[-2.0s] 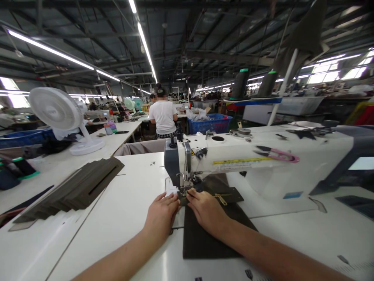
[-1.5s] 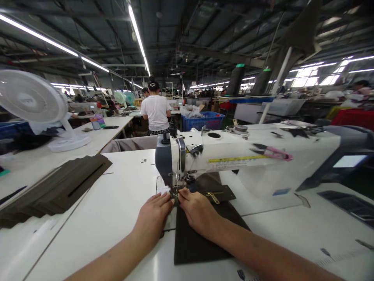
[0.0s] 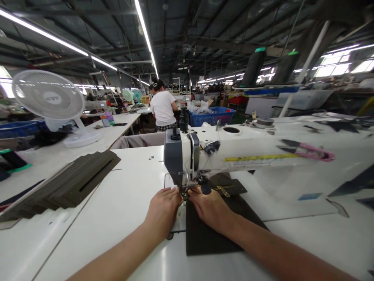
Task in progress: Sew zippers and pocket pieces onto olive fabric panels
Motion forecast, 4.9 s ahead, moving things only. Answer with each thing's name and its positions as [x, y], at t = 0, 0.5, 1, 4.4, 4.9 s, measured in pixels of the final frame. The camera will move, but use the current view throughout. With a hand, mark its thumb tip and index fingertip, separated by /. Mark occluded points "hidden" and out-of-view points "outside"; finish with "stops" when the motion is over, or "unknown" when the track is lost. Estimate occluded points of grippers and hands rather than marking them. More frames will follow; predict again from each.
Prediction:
olive fabric panel with gold zipper: [216, 214] [217, 214] [245, 234] hidden hidden
left hand: [181, 198]/[186, 198] [179, 199]/[184, 199] [187, 224]/[193, 213] unknown
right hand: [192, 197]/[187, 199] [192, 198]/[188, 200] [208, 230]/[217, 198] unknown

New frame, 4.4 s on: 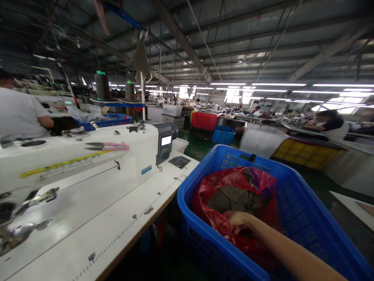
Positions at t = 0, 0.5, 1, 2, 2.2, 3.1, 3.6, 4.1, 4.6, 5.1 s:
olive fabric panel with gold zipper: hidden [229, 199] outside hidden outside outside outside [42, 279] [49, 268] [41, 272]

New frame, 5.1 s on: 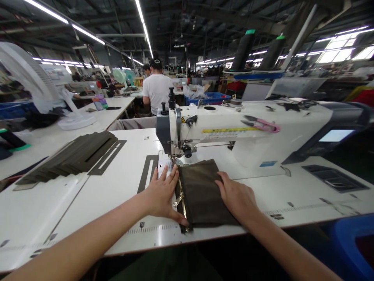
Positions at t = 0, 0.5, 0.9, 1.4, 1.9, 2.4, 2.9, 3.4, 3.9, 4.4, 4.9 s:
olive fabric panel with gold zipper: [203, 194] [205, 196] [201, 200] [202, 202] [202, 202] [202, 202] [202, 196] [209, 182] [206, 190] [199, 193] [196, 180]
slotted olive pocket piece: [148, 173] [148, 173] [148, 173] [161, 203] [159, 212] [175, 211] [176, 209] [165, 198] [174, 202] [179, 202] [181, 195]
left hand: [189, 228]/[180, 170] [187, 227]/[179, 173] [167, 233]/[177, 215] [144, 225]/[155, 209] [145, 198]/[158, 189] [170, 193]/[177, 188] [170, 188]/[177, 184] [166, 190]/[177, 183] [169, 191]/[178, 182] [171, 188]/[177, 182] [170, 177]/[176, 173]
right hand: [220, 182]/[221, 174] [183, 190]/[178, 175] [184, 191]/[178, 178] [177, 192]/[171, 178] [184, 190]/[179, 175] [187, 200]/[175, 183] [181, 196]/[173, 177] [176, 196]/[172, 176] [183, 198]/[175, 179] [185, 196]/[173, 181] [185, 188]/[174, 173]

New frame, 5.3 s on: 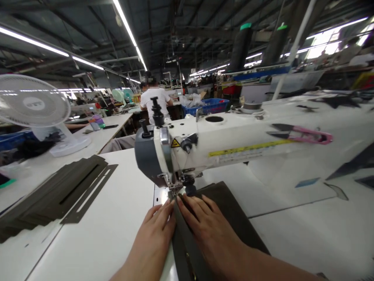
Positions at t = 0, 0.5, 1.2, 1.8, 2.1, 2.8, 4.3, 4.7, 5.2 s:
olive fabric panel with gold zipper: [215, 229] [231, 219] [214, 234] [211, 233] [211, 233] [211, 232] [207, 226] [202, 204] [199, 210]
slotted olive pocket piece: [185, 242] [176, 232] [184, 242] [185, 240] [185, 238] [187, 240] [181, 223] [181, 202] [178, 195]
left hand: [174, 223]/[182, 212] [171, 227]/[185, 212] [175, 221]/[184, 209] [175, 220]/[182, 210] [175, 220]/[183, 210] [175, 218]/[182, 210] [174, 229]/[182, 223] [172, 211]/[178, 210] [165, 211]/[164, 226]
right hand: [191, 226]/[176, 201] [184, 227]/[177, 199] [190, 231]/[176, 209] [194, 232]/[176, 210] [194, 232]/[177, 210] [192, 231]/[177, 207] [194, 267]/[183, 265] [184, 241]/[180, 243] [183, 198]/[182, 200]

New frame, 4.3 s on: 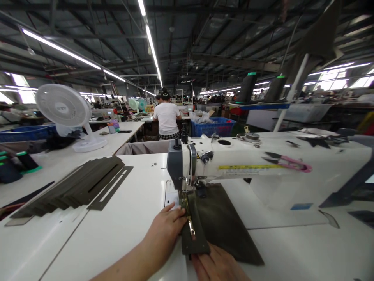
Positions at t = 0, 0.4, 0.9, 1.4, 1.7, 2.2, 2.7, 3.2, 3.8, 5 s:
olive fabric panel with gold zipper: [215, 220] [211, 208] [209, 209] [210, 207] [211, 207] [206, 211] [207, 212] [210, 207] [212, 210] [206, 198]
slotted olive pocket piece: [191, 220] [190, 205] [189, 198] [188, 197] [186, 198] [193, 211] [192, 211] [192, 205] [190, 211] [189, 200]
left hand: [186, 224]/[192, 222] [183, 211]/[187, 211] [179, 208]/[176, 222] [181, 219]/[182, 212] [179, 201]/[177, 215] [187, 239]/[188, 234] [188, 231]/[189, 239] [188, 231]/[190, 238] [182, 239]/[191, 230] [185, 215]/[188, 211]
right hand: [201, 255]/[190, 256] [192, 236]/[187, 238] [193, 201]/[192, 204] [198, 210]/[196, 207] [191, 219]/[187, 207] [195, 198]/[194, 207] [194, 197]/[193, 203] [198, 188]/[197, 197] [197, 246]/[186, 236] [198, 218]/[195, 222]

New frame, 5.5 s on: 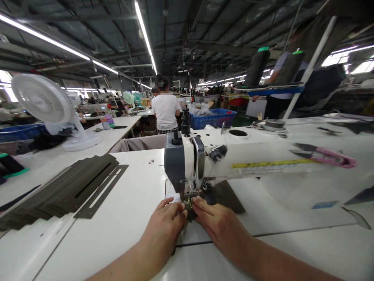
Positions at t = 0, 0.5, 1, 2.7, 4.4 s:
olive fabric panel with gold zipper: [213, 198] [212, 196] [212, 195] [230, 227] [235, 249]
slotted olive pocket piece: [190, 203] [190, 201] [189, 200] [217, 207] [217, 205]
right hand: [200, 214]/[189, 210] [199, 207]/[192, 210] [198, 206]/[192, 210] [191, 240]/[188, 268] [216, 189]/[217, 191]

